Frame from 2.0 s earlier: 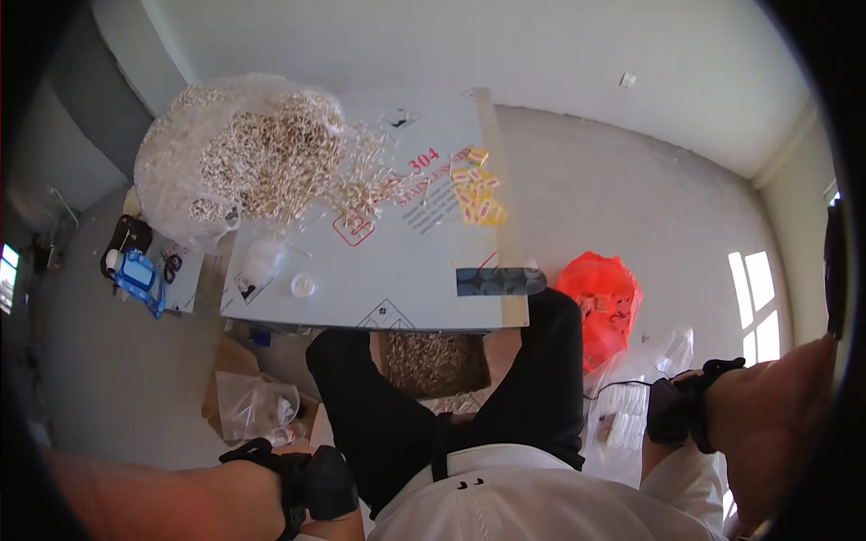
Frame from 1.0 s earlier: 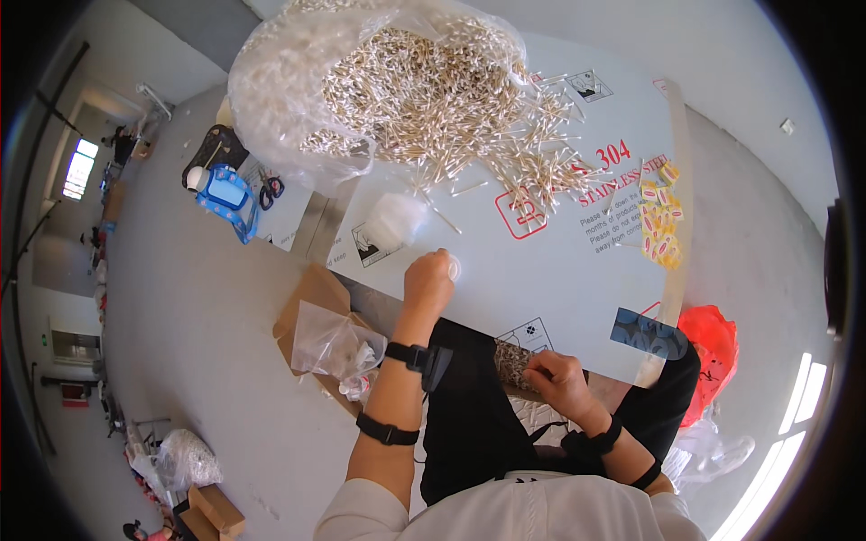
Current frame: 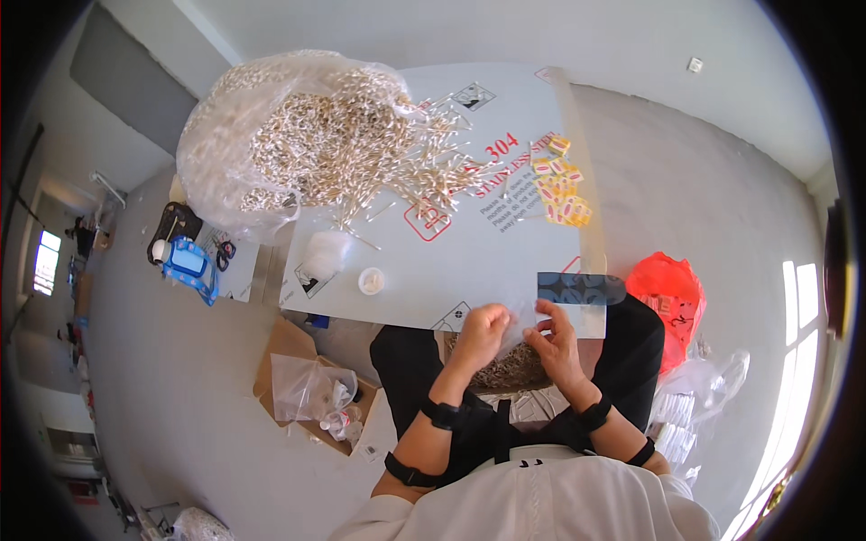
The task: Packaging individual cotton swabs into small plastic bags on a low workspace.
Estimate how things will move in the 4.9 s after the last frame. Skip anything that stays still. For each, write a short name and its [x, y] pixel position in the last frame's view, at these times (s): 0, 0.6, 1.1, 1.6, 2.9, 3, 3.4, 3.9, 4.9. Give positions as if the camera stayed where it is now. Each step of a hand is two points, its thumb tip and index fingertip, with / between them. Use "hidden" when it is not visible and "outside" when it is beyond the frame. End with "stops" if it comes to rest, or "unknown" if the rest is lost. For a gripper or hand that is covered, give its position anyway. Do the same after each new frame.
small clear plastic bag: [518, 322] [542, 344] [546, 339] [543, 336] [558, 318] [558, 314] [572, 316] [613, 314] [623, 309]
small clear plastic bag: hidden hidden [468, 269] [371, 234] [399, 235] stops
left hand: [506, 316]/[506, 321] [536, 332]/[537, 340] [446, 273]/[446, 277] [358, 242]/[353, 242] [545, 309]/[551, 326] [545, 309]/[549, 323] [550, 318]/[544, 324] [610, 323]/[604, 326] [619, 296]/[617, 294]
right hand: [525, 335]/[535, 310] [554, 336]/[554, 346] [559, 334]/[557, 341] [552, 337]/[554, 340] [571, 326]/[572, 332] [572, 325]/[574, 331] [596, 312]/[603, 316] [614, 321]/[613, 329] [621, 318]/[624, 327]

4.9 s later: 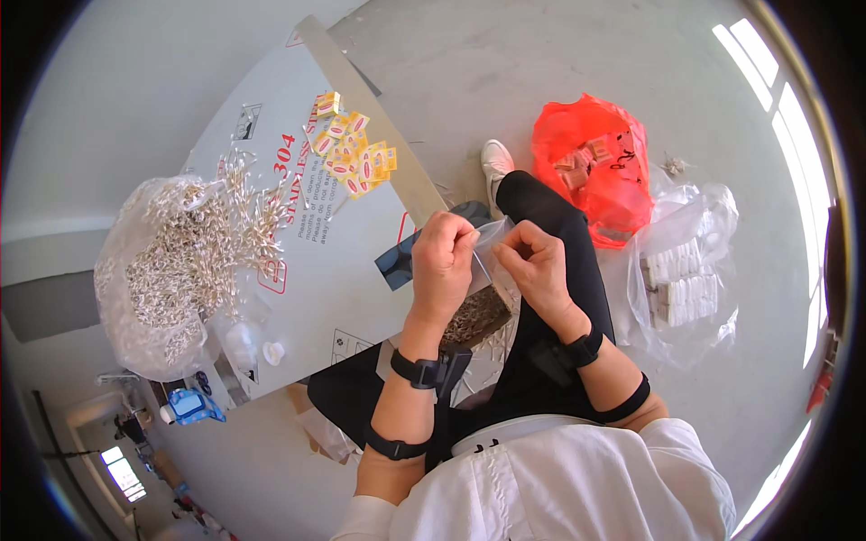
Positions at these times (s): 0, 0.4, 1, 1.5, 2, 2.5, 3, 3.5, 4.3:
small clear plastic bag: [490, 241] [489, 171] [485, 191] [489, 194] [484, 212] stops
left hand: [473, 231]/[465, 234] [477, 182]/[475, 179] [474, 196]/[473, 194] [474, 195]/[475, 193] [467, 210]/[465, 211] [460, 209]/[462, 204] [459, 202]/[456, 203] [456, 196]/[456, 196] [438, 206]/[438, 208]
right hand: [497, 251]/[508, 257] [512, 194]/[518, 201] [498, 202]/[498, 209] [499, 205]/[499, 212] [492, 227]/[493, 236] [484, 227]/[486, 232] [483, 228]/[484, 231] [488, 223]/[492, 229] [473, 236]/[480, 249]

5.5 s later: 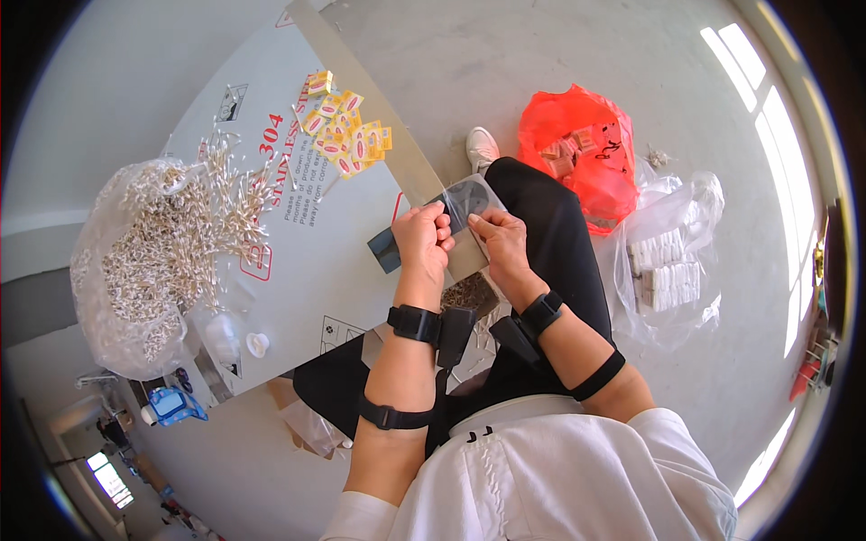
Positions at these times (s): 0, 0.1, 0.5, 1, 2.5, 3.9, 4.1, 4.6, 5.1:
small clear plastic bag: [470, 200] [470, 199] [469, 197] [465, 199] [491, 191] [495, 215] [494, 217] [500, 220] [503, 211]
left hand: [436, 200]/[437, 207] [430, 194]/[432, 199] [435, 191]/[430, 193] [421, 208]/[423, 210] [477, 200]/[471, 205] [472, 226]/[466, 235] [471, 236]/[465, 241] [479, 256]/[465, 224] [472, 259]/[437, 228]
right hand: [467, 215]/[473, 227] [465, 216]/[472, 228] [455, 227]/[467, 234] [453, 228]/[465, 235] [512, 182]/[503, 184] [494, 212]/[492, 210] [483, 227]/[483, 224] [472, 233]/[476, 241] [490, 219]/[495, 233]

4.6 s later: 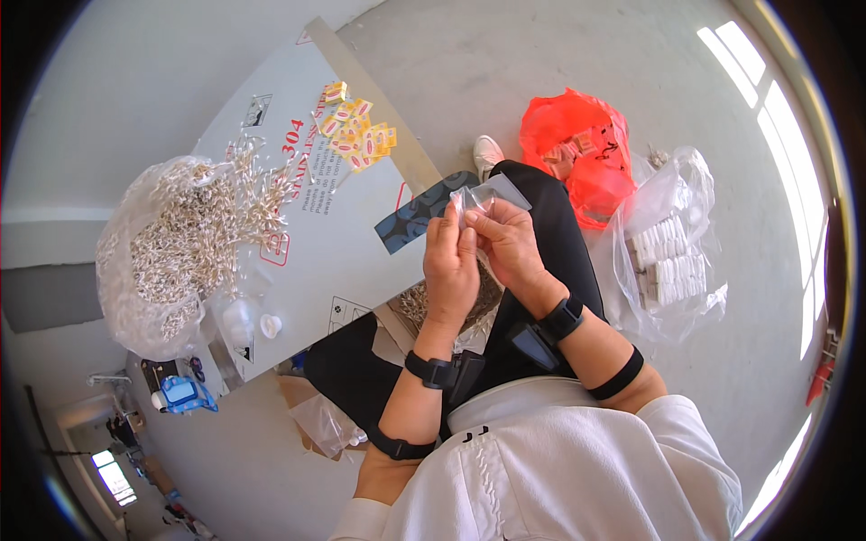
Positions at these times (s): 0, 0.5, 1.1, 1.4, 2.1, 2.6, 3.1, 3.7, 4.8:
small clear plastic bag: [490, 199] [493, 192] [490, 198] [494, 198] [494, 190] [490, 192] [496, 188] [504, 170] [495, 168]
left hand: [471, 231]/[458, 203] [467, 235]/[433, 206] [462, 212]/[462, 204] [463, 212]/[468, 209] [470, 214]/[473, 222] [474, 220]/[473, 222] [471, 229]/[469, 228] [474, 174]/[470, 182] [467, 172]/[462, 177]
right hand: [465, 212]/[469, 218] [482, 200]/[486, 212] [486, 205]/[486, 212] [489, 203]/[488, 211] [485, 205]/[489, 212] [481, 213]/[482, 216] [501, 194]/[504, 199] [496, 180]/[495, 182] [486, 178]/[486, 180]

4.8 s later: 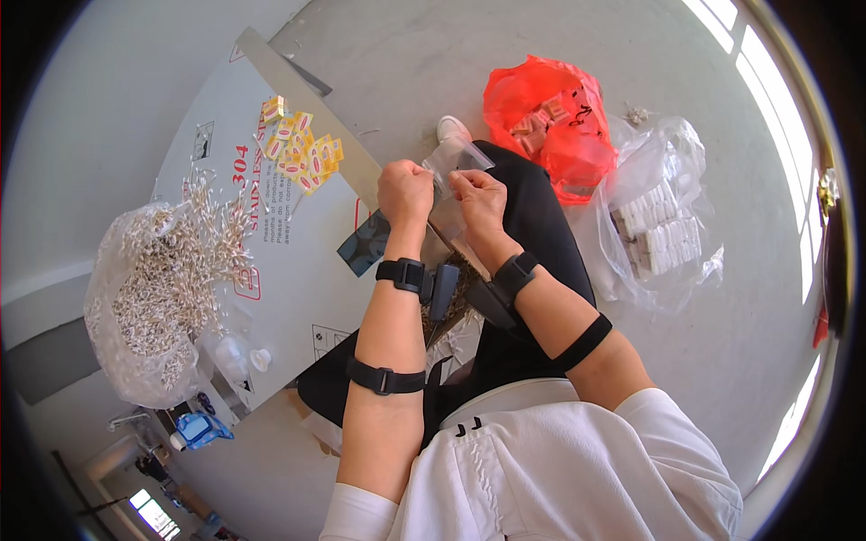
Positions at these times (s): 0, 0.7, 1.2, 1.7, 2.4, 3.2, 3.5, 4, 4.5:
small clear plastic bag: [456, 161] [448, 177] [450, 174] [450, 190] [444, 228] [445, 228] [439, 234] [429, 234] [449, 206]
left hand: [426, 171]/[421, 176] [421, 177]/[419, 181] [431, 177]/[427, 186] [439, 201]/[434, 197] [435, 226]/[430, 222] [439, 232]/[439, 217] [429, 228]/[426, 220] [406, 227]/[404, 228] [441, 227]/[426, 232]
right hand: [448, 174]/[448, 176] [445, 189]/[443, 192] [464, 190]/[458, 179] [453, 195]/[458, 211] [449, 214]/[452, 225] [457, 213]/[454, 202] [453, 222]/[459, 222] [449, 225]/[461, 230] [451, 219]/[442, 217]

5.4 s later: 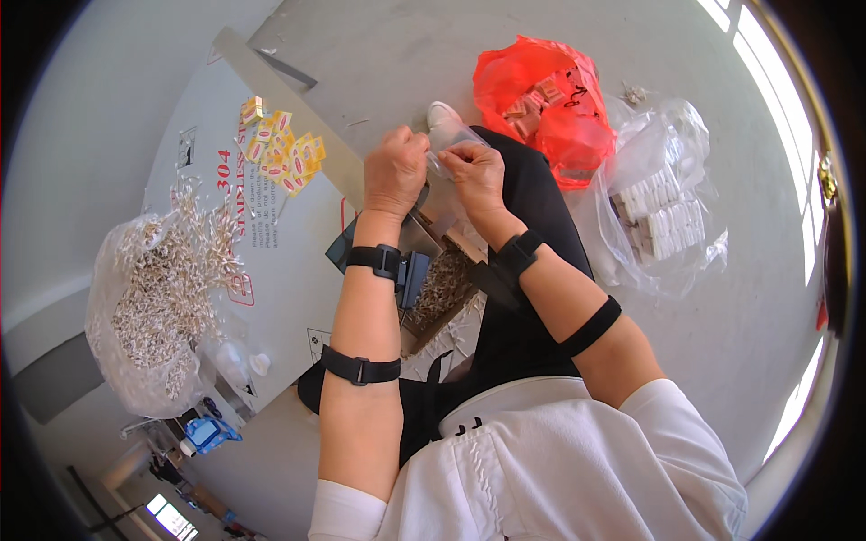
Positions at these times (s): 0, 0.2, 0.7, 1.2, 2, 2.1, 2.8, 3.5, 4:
small clear plastic bag: [453, 146] [447, 150] [435, 162] [405, 188] [400, 193] [400, 193] [394, 197] [395, 197] [403, 191]
left hand: [424, 148]/[424, 149] [418, 154]/[417, 157] [406, 168]/[406, 170] [377, 203]/[379, 201] [378, 188]/[377, 188] [378, 189]/[376, 188] [387, 226]/[392, 218] [387, 234]/[372, 204] [374, 268]/[375, 255]
right hand: [440, 154]/[443, 154] [436, 160]/[441, 159] [426, 173]/[427, 178] [402, 220]/[414, 222] [402, 228]/[412, 229] [402, 228]/[412, 229] [424, 217]/[419, 208] [390, 223]/[405, 207] [406, 199]/[417, 193]

